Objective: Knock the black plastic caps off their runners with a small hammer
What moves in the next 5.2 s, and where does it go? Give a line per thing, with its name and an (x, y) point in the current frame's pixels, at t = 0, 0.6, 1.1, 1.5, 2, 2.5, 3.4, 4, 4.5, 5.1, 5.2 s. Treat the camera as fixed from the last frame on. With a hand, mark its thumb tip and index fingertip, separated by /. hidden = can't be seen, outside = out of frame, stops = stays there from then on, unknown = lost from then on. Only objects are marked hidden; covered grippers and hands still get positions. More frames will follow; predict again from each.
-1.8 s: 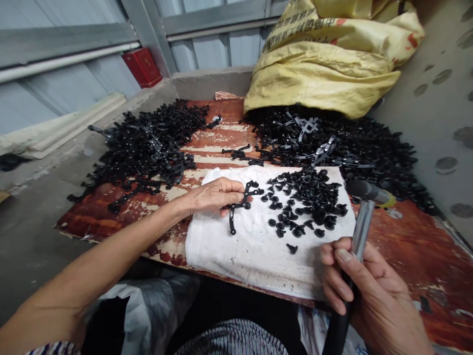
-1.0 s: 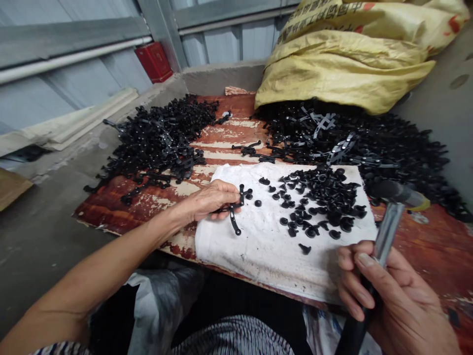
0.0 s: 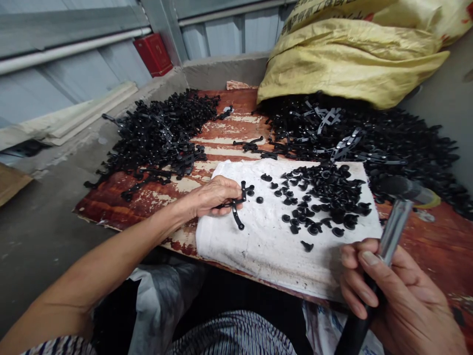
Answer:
small hammer with yellow and black tips: (387, 247) (386, 246) (328, 237) (283, 200) (292, 191) (271, 202) (283, 208) (307, 233) (319, 238) stops
black plastic cross-shaped runner: (235, 202) (235, 201) (232, 198) (231, 197) (232, 199) (229, 199) (244, 219) (245, 199) (246, 199) stops
left hand: (242, 197)/(238, 201) (242, 196)/(239, 201) (239, 197)/(236, 200) (236, 196)/(235, 199) (236, 196)/(236, 200) (234, 199)/(234, 201) (247, 207)/(243, 197) (248, 196)/(240, 194) (249, 197)/(243, 195) (251, 195)/(243, 192) (251, 193)/(243, 191)
right hand: (359, 248)/(359, 251) (360, 249)/(362, 253) (322, 254)/(317, 230) (296, 229)/(276, 191) (297, 220)/(281, 177) (293, 225)/(267, 192) (261, 210)/(273, 213) (291, 232)/(295, 237) (302, 236)/(304, 239) (301, 236)/(303, 238) (300, 236)/(300, 237)

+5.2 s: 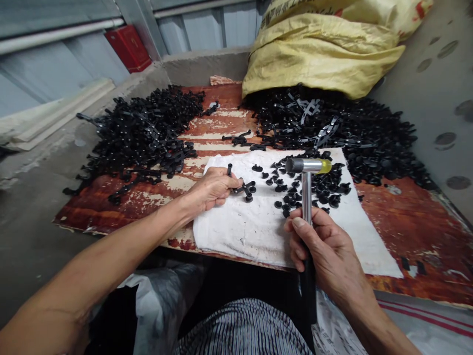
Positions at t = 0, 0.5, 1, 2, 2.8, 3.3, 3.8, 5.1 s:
small hammer with yellow and black tips: (307, 216) (295, 208) (298, 199) (303, 192) (287, 203) (347, 224) (353, 223) (320, 221)
black plastic cross-shaped runner: (239, 186) (240, 187) (240, 188) (239, 189) (240, 191) (260, 216) stops
left hand: (244, 184)/(236, 182) (244, 183)/(235, 181) (244, 185)/(234, 181) (244, 185)/(236, 183) (244, 185)/(237, 185) (271, 208)/(259, 219) (273, 210)/(260, 218) (268, 211)/(262, 217)
right hand: (292, 216)/(292, 218) (298, 221)/(283, 187) (310, 223)/(291, 180) (312, 217)/(291, 176) (302, 221)/(277, 193) (344, 223)/(339, 196) (350, 224)/(344, 195) (345, 251)/(328, 209)

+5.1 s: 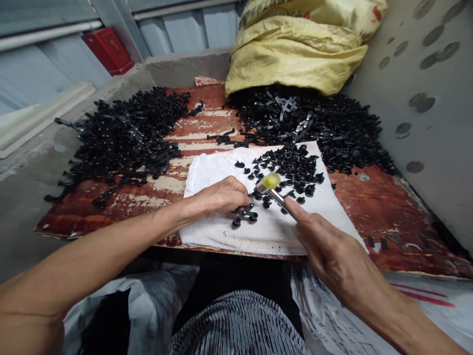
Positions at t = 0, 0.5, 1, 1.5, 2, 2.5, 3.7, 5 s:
small hammer with yellow and black tips: (288, 208) (320, 207) (299, 205) (296, 208) (307, 223) (304, 210) (324, 236) (324, 239)
black plastic cross-shaped runner: (242, 210) (242, 211) (243, 210) (242, 207) (246, 211) (259, 210) (263, 214) (253, 220)
left hand: (248, 204)/(242, 210) (250, 204)/(243, 210) (249, 204)/(243, 210) (248, 200)/(239, 210) (234, 208)/(240, 208) (245, 208)/(247, 187) (267, 208)/(258, 220) (258, 215)/(252, 226)
right hand: (311, 233)/(292, 195) (315, 229)/(302, 189) (310, 228)/(295, 191) (298, 217)/(284, 199) (297, 222)/(289, 218) (286, 206)/(289, 216) (312, 232)/(304, 234) (312, 235)/(304, 236)

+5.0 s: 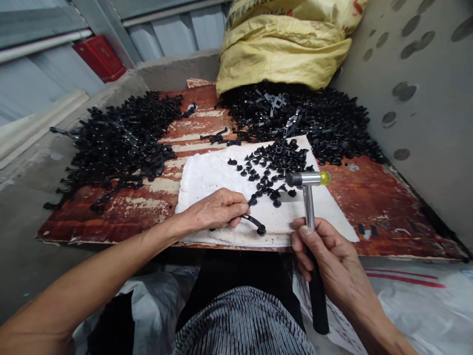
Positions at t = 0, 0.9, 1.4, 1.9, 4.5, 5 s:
small hammer with yellow and black tips: (311, 227) (300, 221) (304, 210) (309, 213) hidden hidden
left hand: (249, 209)/(245, 220) (253, 209)/(235, 221) (252, 210)/(233, 222) (250, 211)/(235, 224) (205, 138)/(215, 135) (206, 143)/(218, 133)
right hand: (299, 224)/(294, 226) (302, 232)/(287, 200) (315, 235)/(297, 192) (307, 235)/(290, 196) unknown

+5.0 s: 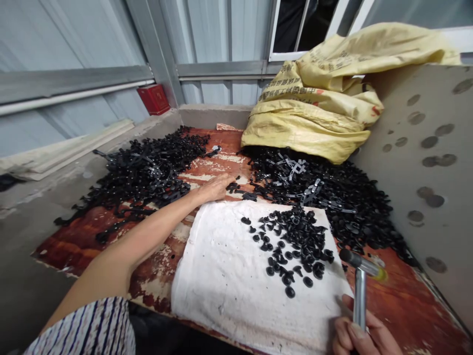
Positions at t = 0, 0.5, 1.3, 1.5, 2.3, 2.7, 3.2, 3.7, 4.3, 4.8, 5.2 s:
small hammer with yellow and black tips: hidden (352, 326) (326, 349) (342, 350) (338, 344) (338, 344) (339, 342) (333, 339) (299, 295) (327, 317) (297, 295)
black plastic cross-shaped runner: (233, 186) (244, 230) (260, 275) (263, 273) (251, 274) (250, 272) (251, 272) (248, 268) (247, 264) (247, 267) (245, 268)
left hand: (224, 190)/(237, 182) (238, 240)/(242, 236) (270, 279)/(264, 285) (276, 270)/(268, 277) (264, 265)/(252, 276) (257, 260)/(254, 274) (256, 262)/(254, 275) (258, 261)/(250, 271) (258, 262)/(246, 265) stops

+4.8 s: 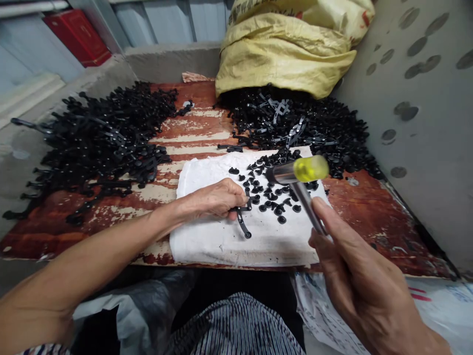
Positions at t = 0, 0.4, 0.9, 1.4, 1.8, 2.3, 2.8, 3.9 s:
small hammer with yellow and black tips: (316, 221) (288, 215) (285, 216) (299, 213) (317, 245) (294, 230) (332, 232) (331, 231)
black plastic cross-shaped runner: (239, 209) (238, 211) (256, 238) (263, 235) (244, 218) (239, 216) (243, 210) (244, 210)
left hand: (250, 204)/(236, 209) (247, 204)/(237, 209) (266, 232)/(252, 240) (276, 235)/(261, 226) (241, 217)/(242, 206) (244, 210)/(239, 207) (248, 203)/(246, 204) (252, 204)/(248, 202)
right hand: (314, 241)/(310, 197) (301, 238)/(281, 201) (270, 220)/(278, 225) (281, 215)/(287, 218) (323, 262)/(311, 236) (303, 241)/(287, 222) (326, 231)/(321, 225) (325, 230)/(321, 223)

